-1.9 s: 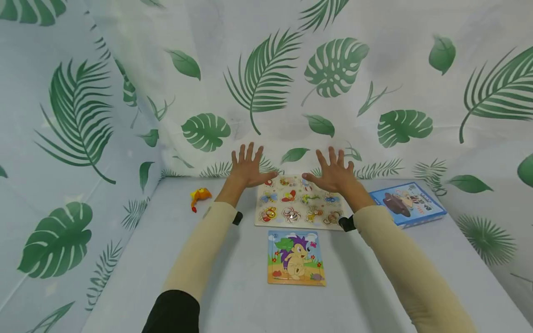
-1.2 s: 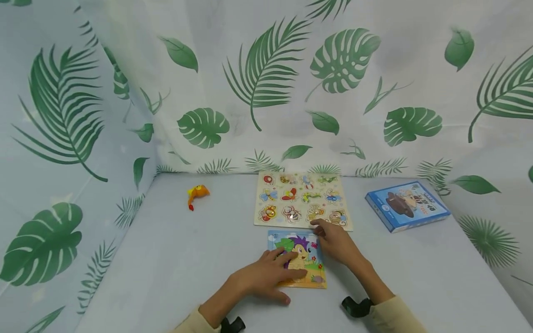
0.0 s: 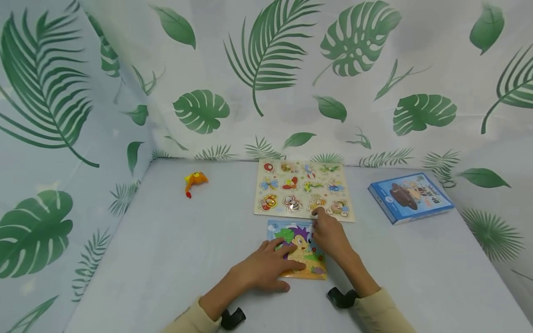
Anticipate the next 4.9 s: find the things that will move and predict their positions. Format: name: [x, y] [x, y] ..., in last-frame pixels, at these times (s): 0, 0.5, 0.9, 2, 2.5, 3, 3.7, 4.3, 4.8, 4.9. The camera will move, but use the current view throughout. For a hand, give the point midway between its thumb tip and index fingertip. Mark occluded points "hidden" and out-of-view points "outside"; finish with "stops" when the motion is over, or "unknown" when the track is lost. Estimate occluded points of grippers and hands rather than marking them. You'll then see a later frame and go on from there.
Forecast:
jigsaw piece with pink butterfly: [308, 234] [308, 234] [308, 232] hidden [307, 232] [307, 230] [316, 230] [365, 239] stops
right hand: [323, 220] [321, 219] [321, 222] [321, 223] [319, 221] [319, 225] [331, 223] [377, 233] stops

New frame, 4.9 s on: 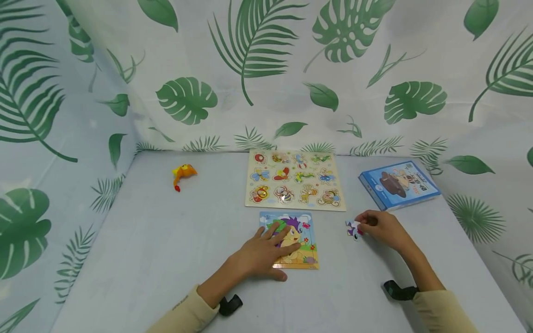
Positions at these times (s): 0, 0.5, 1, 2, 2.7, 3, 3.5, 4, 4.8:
jigsaw piece with purple hair: [287, 221] [287, 221] [287, 221] [275, 223] [330, 228] stops
right hand: [365, 223] [353, 217] [294, 223] [294, 218] [346, 221] [344, 221] [344, 221] [316, 214] [276, 219]

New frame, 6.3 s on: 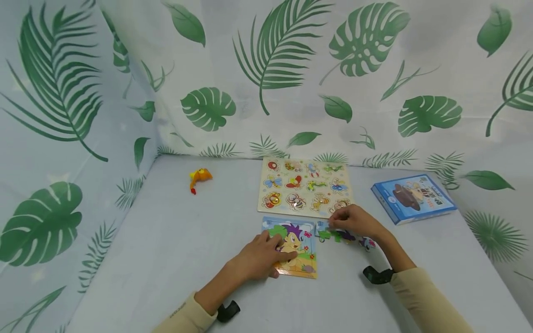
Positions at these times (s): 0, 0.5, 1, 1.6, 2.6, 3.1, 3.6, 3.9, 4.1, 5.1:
jigsaw piece with snout and flower: [303, 248] [303, 248] [303, 248] [303, 248] [310, 242] [377, 265] [371, 261] stops
right hand: [338, 224] [336, 226] [336, 228] [315, 241] [330, 235] [394, 257] [386, 257] [386, 257] [385, 256] [303, 239]

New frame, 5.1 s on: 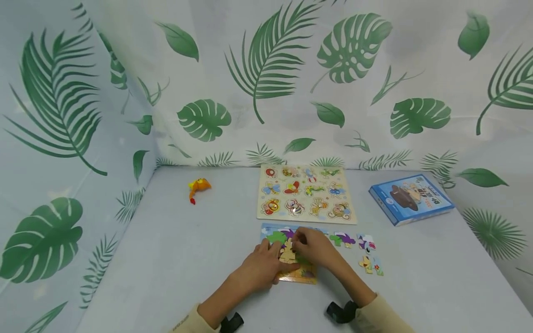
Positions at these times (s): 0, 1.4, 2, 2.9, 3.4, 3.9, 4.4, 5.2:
jigsaw piece with hedgehog body: [288, 251] [348, 260] stops
jigsaw piece with purple spikes and grass: hidden hidden hidden hidden [312, 243] [326, 259] [325, 260] hidden
left hand: [299, 271] [299, 271] [299, 270] [292, 274] [295, 272] [290, 268] [288, 268] [296, 268]
right hand: [302, 244] [359, 255] [352, 243] [286, 242] [323, 234] [337, 252] [338, 253] [313, 267]

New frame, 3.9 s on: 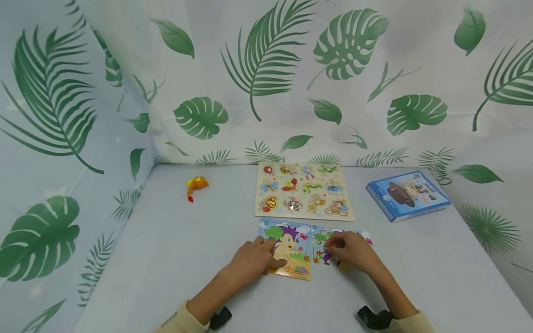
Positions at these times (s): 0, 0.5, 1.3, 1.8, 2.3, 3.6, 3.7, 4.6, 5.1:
jigsaw piece with gray rock: [300, 268] [300, 268] [298, 267] [299, 266] [368, 283] [376, 284] stops
jigsaw piece with hedgehog feet: [285, 266] [285, 266] [285, 266] [285, 266] [285, 266] [285, 266] [285, 266] [281, 263] [317, 263]
right hand: [335, 249] [335, 250] [311, 263] [313, 260] [380, 277] [387, 279] [384, 272] [296, 256] [329, 259]

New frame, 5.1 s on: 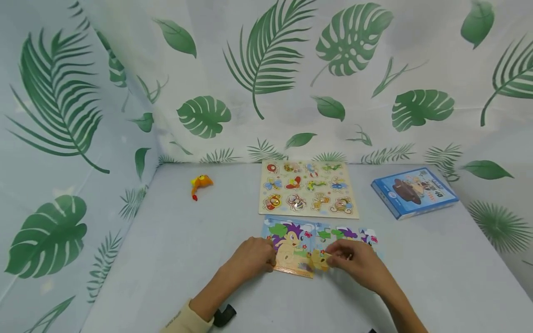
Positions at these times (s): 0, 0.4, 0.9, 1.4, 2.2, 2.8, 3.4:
jigsaw piece with hedgehog feet: [321, 261] [350, 281] [351, 280] [351, 280] [354, 281] [354, 281] hidden
jigsaw piece with red fruit: hidden hidden hidden hidden [271, 258] [273, 256] [328, 277]
right hand: [333, 257] [364, 275] [366, 276] [366, 274] [283, 251] [284, 247] [341, 270]

